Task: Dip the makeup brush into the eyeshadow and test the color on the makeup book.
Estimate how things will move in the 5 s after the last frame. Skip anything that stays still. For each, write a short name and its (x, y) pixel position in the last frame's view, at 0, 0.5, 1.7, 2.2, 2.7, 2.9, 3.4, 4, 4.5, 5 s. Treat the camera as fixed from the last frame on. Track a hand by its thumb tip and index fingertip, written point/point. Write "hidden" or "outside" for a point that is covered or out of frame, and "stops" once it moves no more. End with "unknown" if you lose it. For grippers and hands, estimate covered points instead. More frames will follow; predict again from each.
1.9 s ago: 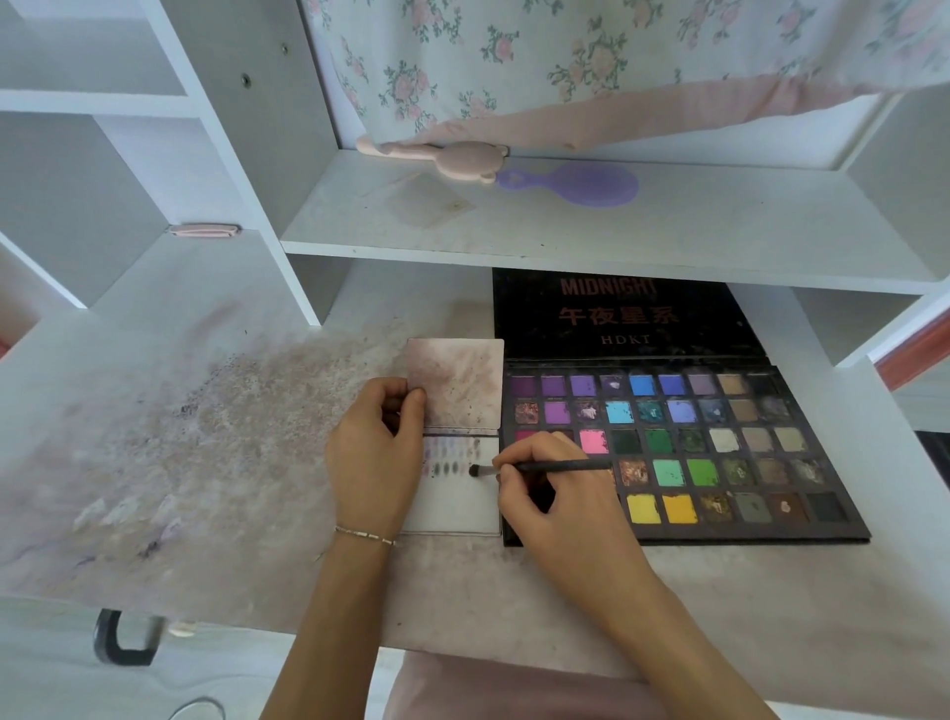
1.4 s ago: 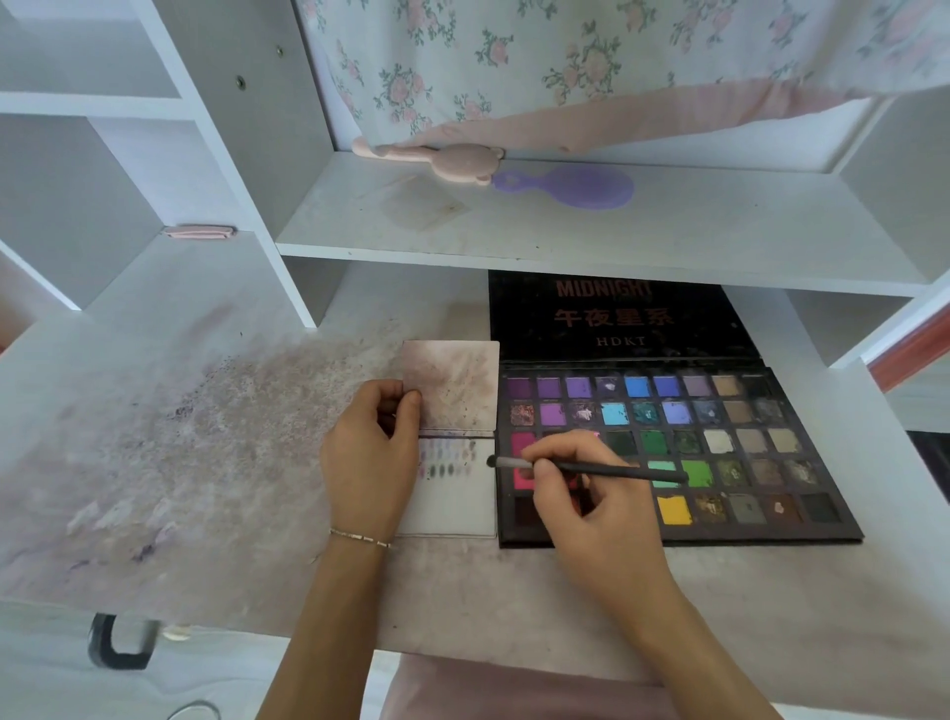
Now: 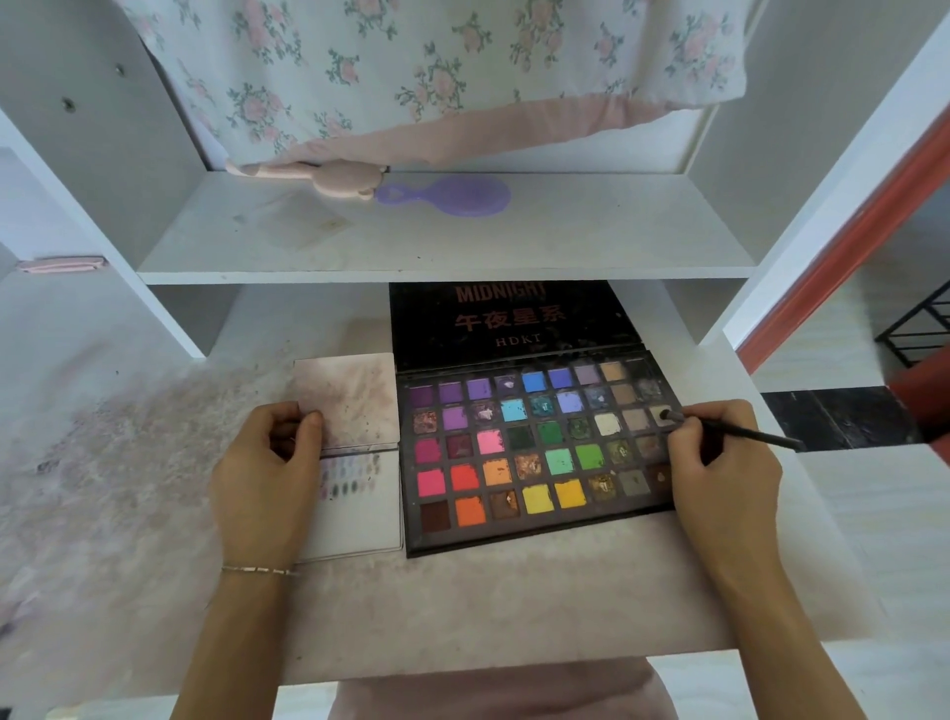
black makeup brush: (732, 430) (696, 442) (438, 468) (438, 474) (437, 473) (467, 464) (515, 443) (485, 450) (487, 448) (392, 480)
right hand: (682, 417)/(681, 413) (636, 424)/(633, 417) (392, 479)/(391, 482) (391, 483)/(390, 485) (393, 483)/(388, 485) (410, 464)/(399, 468) (460, 456)/(447, 467) (439, 473)/(428, 483) (441, 466)/(428, 483) (341, 500)/(328, 503)

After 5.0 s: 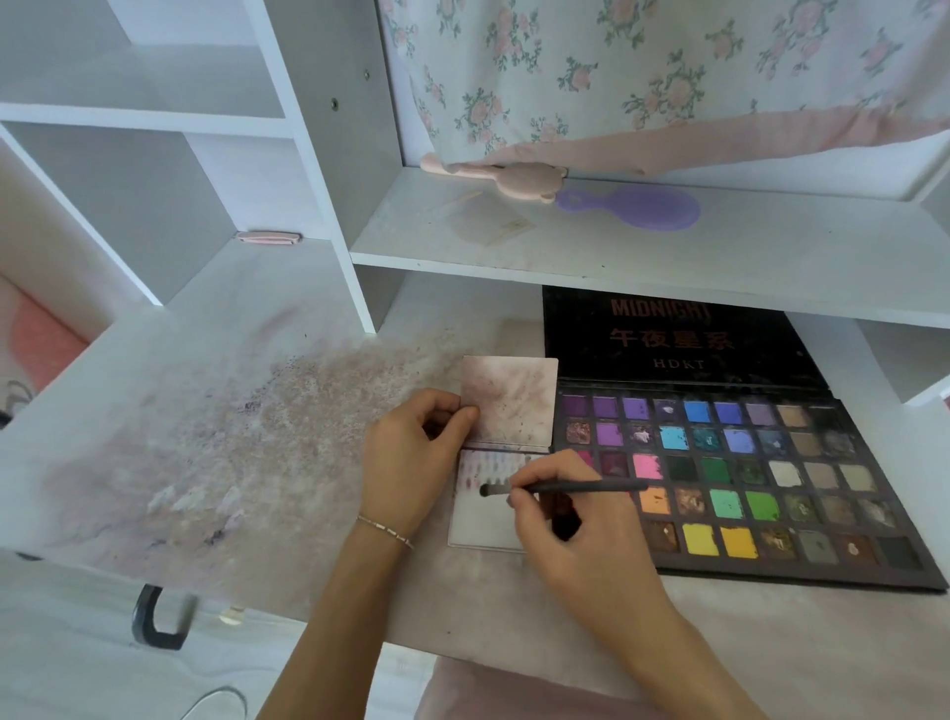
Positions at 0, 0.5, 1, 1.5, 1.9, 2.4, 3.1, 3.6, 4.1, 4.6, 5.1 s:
black makeup brush: (564, 485) (532, 490) (529, 495) (530, 495) (529, 494) (528, 495) (673, 484) (725, 488) (713, 491) (716, 494) (556, 490)
right hand: (509, 493)/(503, 494) (489, 494)/(480, 496) (487, 500)/(478, 503) (487, 500)/(478, 503) (488, 499)/(476, 503) (485, 499)/(476, 502) (598, 471)/(581, 457) (654, 490)/(645, 492) (646, 497)/(639, 501) (645, 494)/(636, 500) (502, 493)/(496, 490)

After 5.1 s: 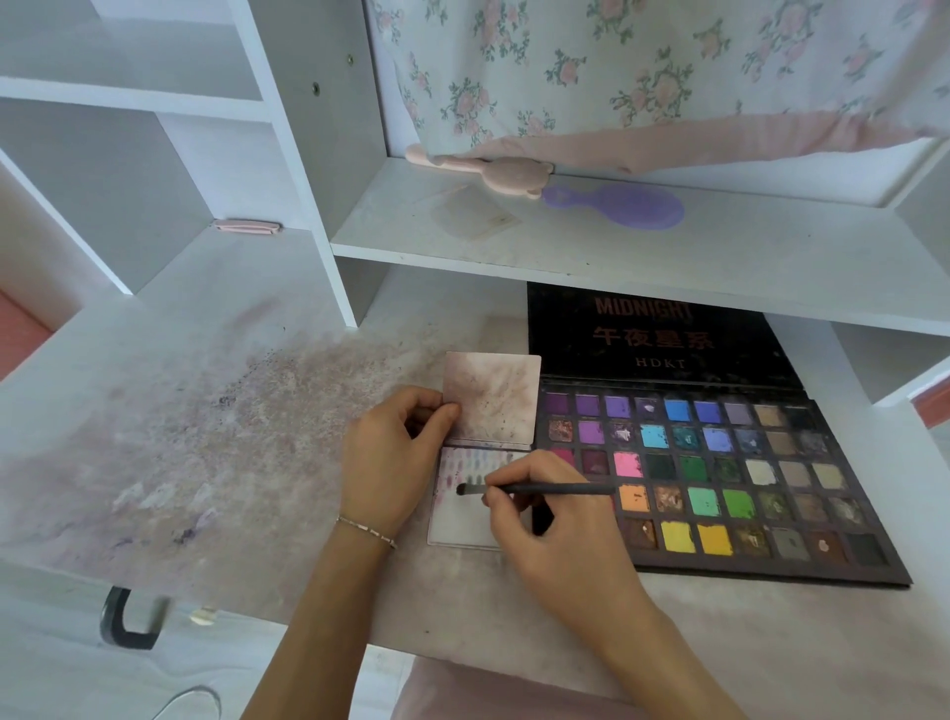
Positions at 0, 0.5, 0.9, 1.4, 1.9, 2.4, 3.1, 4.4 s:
black makeup brush: (537, 488) (521, 492) (519, 497) (521, 493) (519, 493) (554, 492) (741, 491) (730, 493)
right hand: (483, 491)/(477, 488) (474, 496)/(468, 496) (472, 502)/(466, 499) (475, 497)/(469, 494) (472, 500)/(466, 497) (495, 489)/(486, 491) (675, 483)/(655, 489) (660, 490)/(651, 499)

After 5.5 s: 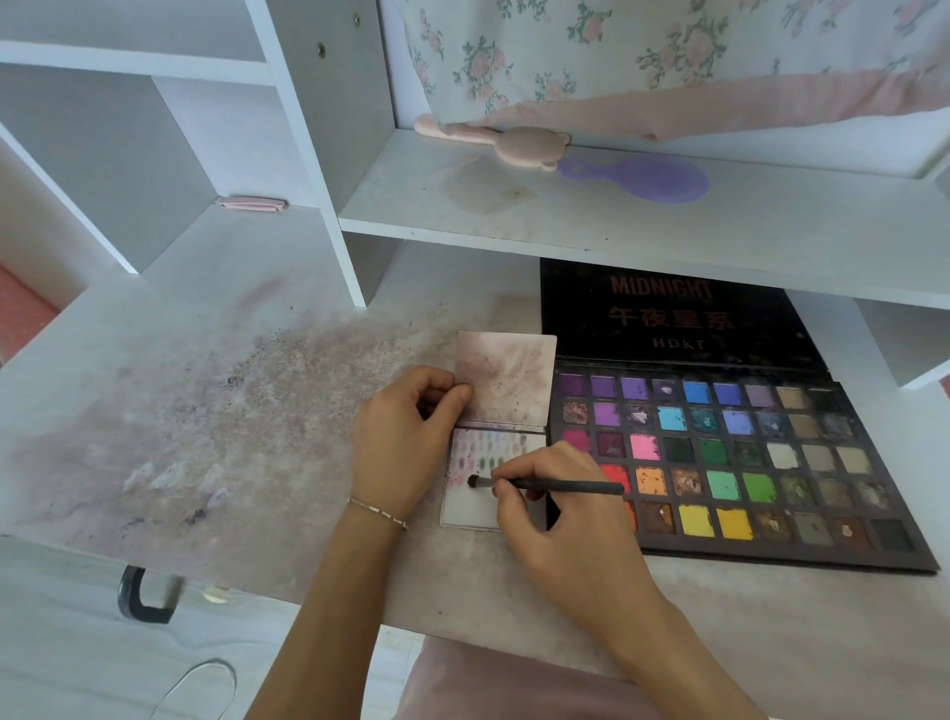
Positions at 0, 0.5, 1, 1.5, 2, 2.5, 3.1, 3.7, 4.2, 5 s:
black makeup brush: (546, 484) (545, 481) (544, 480) (543, 477) (543, 479) (668, 474) (797, 500) (794, 483) (808, 482) (828, 493)
right hand: (495, 482)/(486, 476) (495, 481)/(486, 474) (494, 482)/(485, 475) (494, 478)/(485, 473) (492, 483)/(483, 480) (585, 457)/(573, 448) (723, 464)/(715, 453) (722, 476)/(709, 482) (731, 471)/(722, 483) (742, 476)/(733, 480)

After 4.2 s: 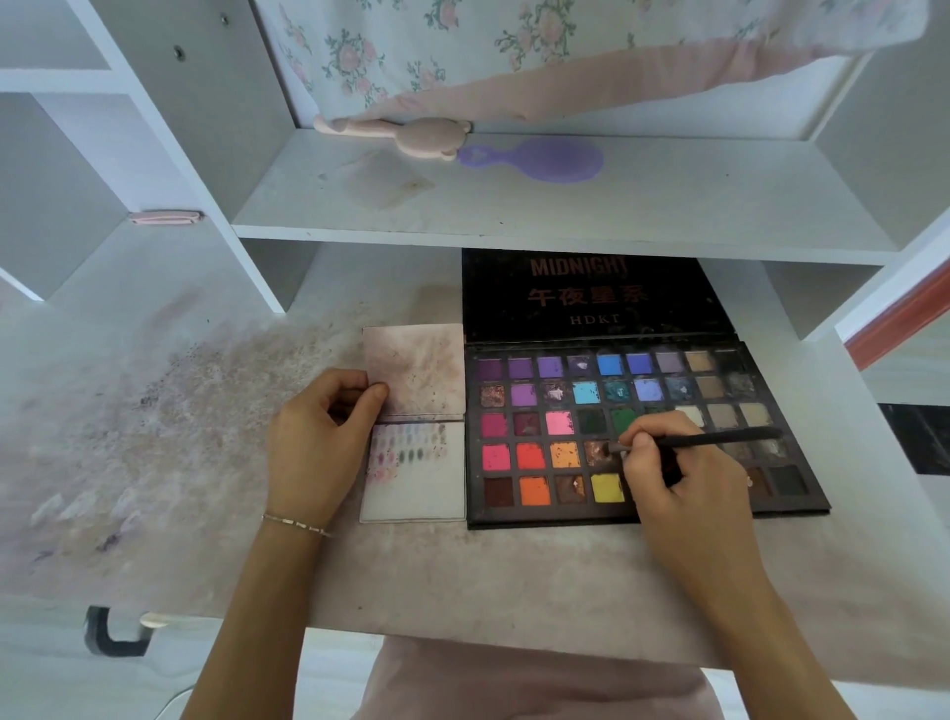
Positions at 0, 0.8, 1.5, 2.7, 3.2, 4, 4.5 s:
black makeup brush: (693, 439) (708, 448) (475, 462) (466, 470) (465, 467) (611, 459) (747, 413)
right hand: (630, 437)/(617, 449) (639, 440)/(623, 445) (421, 465)/(420, 467) (416, 473)/(415, 478) (417, 471)/(416, 477) (548, 439)/(527, 422) (680, 418)/(666, 424)

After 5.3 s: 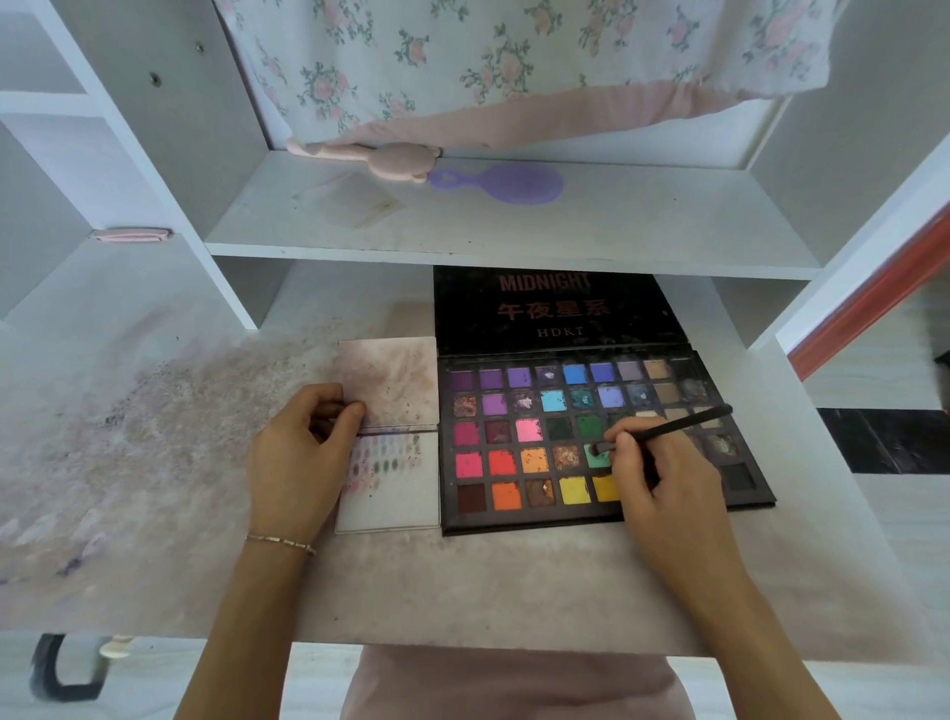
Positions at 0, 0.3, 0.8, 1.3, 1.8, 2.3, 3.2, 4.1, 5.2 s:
black makeup brush: (661, 429) (663, 428) (672, 431) (481, 460) (450, 467) (448, 468) (447, 470) (602, 458) (700, 431)
right hand: (613, 435)/(601, 441) (614, 432)/(602, 440) (616, 433)/(603, 439) (425, 463)/(418, 469) (401, 472)/(396, 474) (402, 475)/(395, 478) (399, 476)/(395, 478) (540, 441)/(521, 427) (642, 435)/(634, 448)

